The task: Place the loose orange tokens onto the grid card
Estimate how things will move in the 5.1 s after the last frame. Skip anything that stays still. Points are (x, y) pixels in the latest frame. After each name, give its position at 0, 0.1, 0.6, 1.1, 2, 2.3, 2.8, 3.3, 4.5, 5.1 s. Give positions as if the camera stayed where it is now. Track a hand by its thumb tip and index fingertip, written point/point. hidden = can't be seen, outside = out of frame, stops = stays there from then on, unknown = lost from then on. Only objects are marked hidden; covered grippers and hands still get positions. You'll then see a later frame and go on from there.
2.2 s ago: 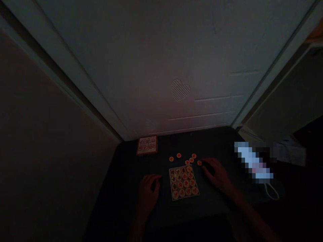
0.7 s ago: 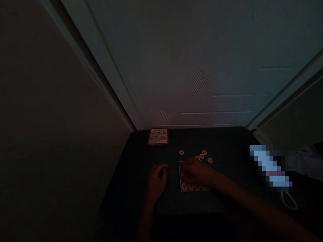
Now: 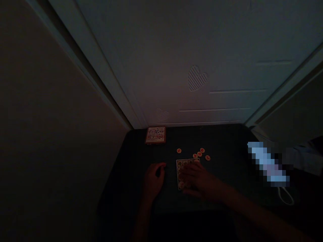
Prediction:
round orange token: (195, 156) (195, 156) (195, 156) (195, 156) (195, 156) (195, 156) (195, 156) (195, 156) (191, 150) (190, 159)
left hand: (162, 167)/(166, 165) (162, 167)/(166, 165) (162, 167)/(166, 165) (163, 166)/(166, 165) (174, 171)/(179, 168) (178, 152)/(180, 149) (181, 153)/(182, 149) (180, 153)/(181, 150) (183, 149)/(182, 148) (183, 149)/(183, 148)
right hand: (184, 193)/(179, 181) (185, 193)/(179, 182) (187, 187)/(181, 180) (209, 159)/(205, 155) (208, 158)/(206, 154) (209, 159)/(206, 155) (199, 159)/(194, 154) (196, 153)/(193, 147) (192, 151)/(190, 149) (192, 161)/(190, 159)

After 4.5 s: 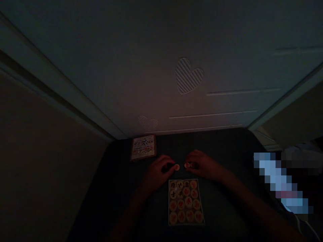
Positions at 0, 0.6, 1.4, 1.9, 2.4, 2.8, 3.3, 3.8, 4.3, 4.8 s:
round orange token: (177, 167) (177, 167) (177, 167) (177, 168) (177, 167) (178, 166) (176, 165) (180, 178) (170, 169) (167, 167)
round orange token: (187, 165) (185, 182) hidden hidden (180, 194) stops
left hand: (176, 167)/(175, 165) (176, 167)/(177, 164) (175, 167)/(177, 166) (175, 166)/(177, 165) (177, 169)/(178, 167) (177, 172)/(178, 164) (176, 169)/(177, 163) (179, 184)/(180, 173) (171, 176)/(173, 171) (167, 170)/(168, 165)
right hand: (188, 169)/(185, 166) (187, 188)/(184, 184) (181, 215)/(174, 199) (184, 228)/(178, 205) (193, 216)/(186, 197) (193, 222)/(184, 206) (194, 228)/(186, 214) (204, 208)/(196, 195) (202, 197)/(195, 185) (202, 171)/(196, 165)

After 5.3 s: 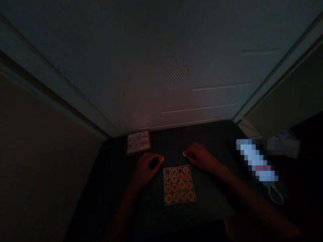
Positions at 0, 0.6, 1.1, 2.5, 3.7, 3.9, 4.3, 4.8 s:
round orange token: (185, 154) (182, 163) (191, 167) (193, 168) (181, 169) stops
left hand: (161, 162)/(161, 157) (168, 175)/(174, 172) (172, 192)/(185, 183) (186, 207)/(186, 176) (182, 210)/(179, 173) (185, 206)/(181, 174) (183, 205)/(181, 175) (179, 190)/(179, 170)
right hand: (187, 157)/(185, 156) (184, 169)/(181, 166) (194, 173)/(190, 169) (196, 173)/(192, 168) (185, 175)/(181, 172) (185, 174)/(181, 171) (185, 176)/(180, 173) (197, 179)/(193, 167)

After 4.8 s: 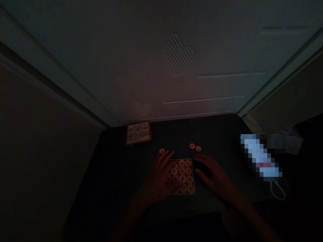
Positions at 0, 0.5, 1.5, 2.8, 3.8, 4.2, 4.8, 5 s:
left hand: (179, 182)/(179, 162) (181, 185)/(183, 163) (175, 199)/(172, 170) (176, 200)/(171, 164) (180, 165)/(184, 163) (180, 163)/(183, 160) (179, 163)/(182, 159) (175, 163)/(178, 161)
right hand: (197, 172)/(194, 160) (190, 196)/(190, 168) (193, 193)/(191, 168) (184, 179)/(179, 162) (193, 171)/(189, 165) (192, 171)/(187, 161) stops

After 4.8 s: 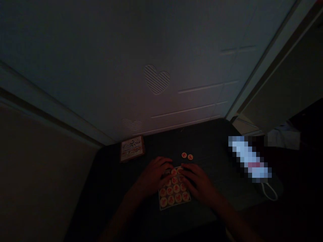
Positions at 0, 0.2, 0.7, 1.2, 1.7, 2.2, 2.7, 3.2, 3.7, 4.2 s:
round orange token: (190, 157) (190, 157) (190, 157) (190, 158) (165, 181) (164, 182) (164, 183) stops
left hand: (171, 175)/(174, 171) (167, 175)/(170, 173) (162, 179)/(164, 175) (151, 172)/(151, 162) (153, 173)/(157, 165) stops
right hand: (185, 181)/(179, 172) (185, 181)/(179, 172) (193, 173)/(188, 166) (190, 162)/(189, 160) (168, 186)/(167, 181) (160, 190)/(162, 187) (160, 196)/(158, 191) (181, 163)/(178, 158) (185, 160)/(183, 157) (186, 160)/(183, 157)

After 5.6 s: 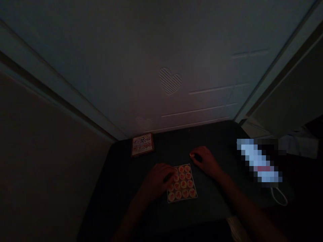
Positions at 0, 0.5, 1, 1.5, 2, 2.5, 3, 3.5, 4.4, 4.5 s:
round orange token: (192, 155) (192, 155) (192, 155) (192, 155) (192, 155) (192, 154) (170, 171) stops
left hand: (172, 176)/(175, 173) (168, 175)/(173, 173) (168, 173)/(171, 169) (167, 174)/(171, 168) (166, 172)/(170, 164) (162, 168)/(166, 165) (163, 170)/(166, 169) (163, 170)/(166, 170) (166, 172)/(167, 170) (166, 172)/(167, 170)
right hand: (193, 157)/(191, 155) (193, 157)/(191, 156) (193, 158)/(191, 156) (193, 158)/(191, 155) (194, 158)/(191, 154) (193, 157)/(191, 154) (171, 176)/(169, 173) (170, 178)/(167, 174) (175, 180)/(167, 175) (178, 177)/(172, 173)

